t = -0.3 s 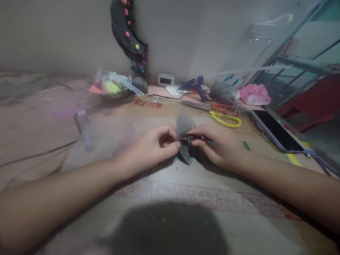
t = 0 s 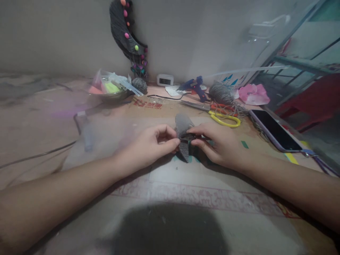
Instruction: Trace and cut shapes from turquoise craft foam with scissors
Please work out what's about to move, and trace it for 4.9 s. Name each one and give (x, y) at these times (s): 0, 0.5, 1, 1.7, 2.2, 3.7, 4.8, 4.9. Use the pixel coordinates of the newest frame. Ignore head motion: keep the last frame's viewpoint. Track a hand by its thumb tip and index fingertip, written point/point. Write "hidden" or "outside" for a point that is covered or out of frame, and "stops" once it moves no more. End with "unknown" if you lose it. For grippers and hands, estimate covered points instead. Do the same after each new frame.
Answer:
gray yarn-wrapped crescent: (183, 131) (182, 131) (182, 132) (182, 131) (182, 132) (182, 132) (188, 123) (188, 123)
small black thread snips: (193, 136) (193, 138) (192, 139) (192, 138) (192, 138) (191, 138) (200, 134) (200, 133)
left hand: (182, 142)/(176, 143) (183, 144)/(176, 143) (183, 146)/(176, 144) (182, 145)/(176, 144) (182, 145)/(176, 145) (180, 149)/(177, 150) (174, 125)/(176, 143) (176, 125)/(174, 143)
right hand: (192, 141)/(186, 135) (191, 142)/(186, 137) (190, 142)/(186, 139) (191, 143)/(187, 137) (191, 141)/(187, 138) (191, 142)/(187, 140) (185, 138)/(196, 143) (184, 137)/(196, 142)

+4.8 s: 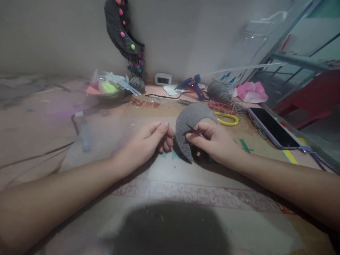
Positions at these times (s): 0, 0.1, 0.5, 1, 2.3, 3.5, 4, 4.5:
gray yarn-wrapped crescent: (185, 122) (185, 121) (184, 120) (185, 119) (177, 125) (185, 120) (186, 118) (187, 116)
small black thread snips: (198, 132) (198, 131) (195, 130) (196, 129) (189, 137) (198, 131) (199, 133) (198, 130)
left hand: (172, 124)/(173, 142) (173, 124)/(171, 142) (180, 142)/(173, 155) (182, 148)/(177, 153) (178, 144)/(174, 149) (184, 147)/(178, 151) (175, 139)/(177, 146) (179, 135)/(176, 146)
right hand: (183, 137)/(193, 142) (182, 136)/(193, 140) (180, 137)/(192, 140) (181, 132)/(194, 138) (187, 141)/(184, 135) (183, 137)/(194, 141) (186, 136)/(196, 141) (184, 132)/(197, 139)

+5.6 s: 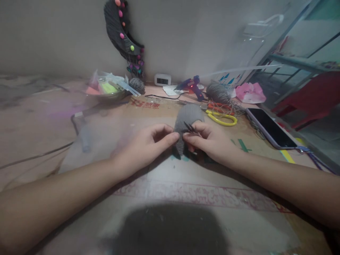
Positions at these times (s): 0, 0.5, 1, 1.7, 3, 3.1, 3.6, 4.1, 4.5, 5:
gray yarn-wrapped crescent: (184, 120) (182, 123) (181, 123) (181, 120) (179, 130) stops
small black thread snips: (191, 129) (193, 140) (193, 139) (195, 132) (190, 133) stops
left hand: (179, 135)/(178, 144) (175, 130)/(171, 146) (177, 133)/(171, 145) (178, 138)/(172, 147) (178, 140)/(175, 144) stops
right hand: (178, 138)/(189, 142) (180, 142)/(189, 149) (180, 143)/(190, 148) (182, 136)/(190, 143) (188, 137)/(182, 133) (188, 138)/(182, 132) (187, 139)/(182, 135) (187, 136)/(182, 133) stops

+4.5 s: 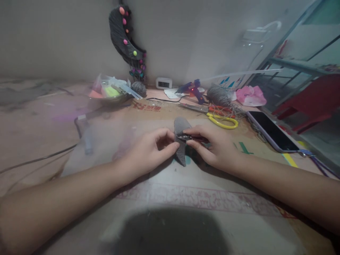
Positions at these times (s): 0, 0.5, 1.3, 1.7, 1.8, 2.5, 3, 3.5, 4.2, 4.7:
gray yarn-wrapped crescent: (180, 133) (181, 135) (182, 124) (183, 124) (183, 124) (182, 125) (181, 124) (181, 126) (179, 131) (192, 123)
small black thread snips: (190, 138) (191, 137) (194, 134) (195, 132) (195, 131) (193, 132) (193, 129) (188, 132) (187, 134) (200, 128)
left hand: (179, 145)/(176, 148) (179, 144)/(178, 148) (181, 138)/(175, 148) (182, 144)/(177, 150) (181, 144)/(175, 151) (181, 144)/(176, 154) (178, 140)/(174, 146) (177, 142)/(176, 143) (176, 141)/(175, 143) (174, 144)/(179, 143)
right hand: (188, 142)/(183, 136) (188, 139)/(183, 135) (183, 138)/(195, 147) (182, 137)/(192, 145) (181, 138)/(192, 145) (181, 136)/(192, 144) (184, 133)/(190, 142) (191, 136)/(184, 132) (190, 137)/(183, 131) (193, 132)/(186, 126)

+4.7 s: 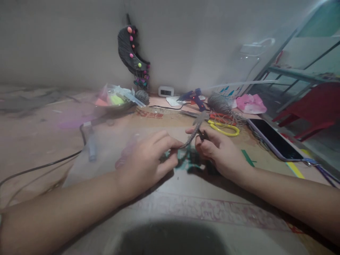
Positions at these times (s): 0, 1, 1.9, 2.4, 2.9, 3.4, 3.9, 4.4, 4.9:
gray yarn-wrapped crescent: (194, 132) (176, 124) (178, 135) (176, 134) (172, 130) (175, 126) (171, 127) stops
small black thread snips: (202, 136) (195, 147) (202, 136) (199, 143) (194, 147) (199, 143) (196, 145) (197, 141) (193, 145)
left hand: (176, 152)/(181, 151) (173, 136)/(179, 141) (183, 147)/(174, 161) (180, 140)/(171, 155) (175, 133)/(168, 152) (183, 150)/(176, 155) (181, 142)/(169, 153) (177, 138)/(167, 151) (179, 142)/(168, 152)
right hand: (195, 140)/(188, 134) (181, 155)/(175, 149) (188, 137)/(196, 151) (182, 151)/(193, 158) (180, 154)/(189, 161) (183, 150)/(191, 156) (181, 149)/(185, 155) (190, 144)/(184, 136) (189, 151)/(181, 141)

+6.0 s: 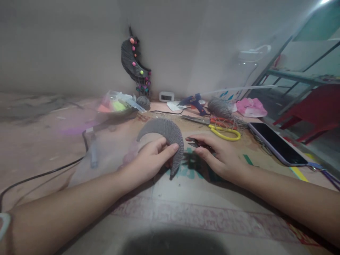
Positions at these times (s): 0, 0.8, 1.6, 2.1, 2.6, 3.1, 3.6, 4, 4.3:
small black thread snips: (197, 143) (194, 149) (186, 157) (186, 157) (192, 149) (190, 152) (192, 152) (185, 162) (183, 163)
left hand: (180, 145)/(169, 158) (175, 141)/(167, 156) (182, 141)/(172, 155) (182, 141)/(174, 158) (179, 138)/(168, 153) (178, 138)/(168, 155) (178, 143)/(169, 155) stops
right hand: (194, 147)/(185, 140) (191, 157)/(187, 149) (182, 168)/(180, 156) (185, 166)/(181, 158) (190, 156)/(186, 150) (188, 162)/(186, 156) (192, 160)/(187, 155) (187, 168)/(184, 160) (183, 168)/(182, 161)

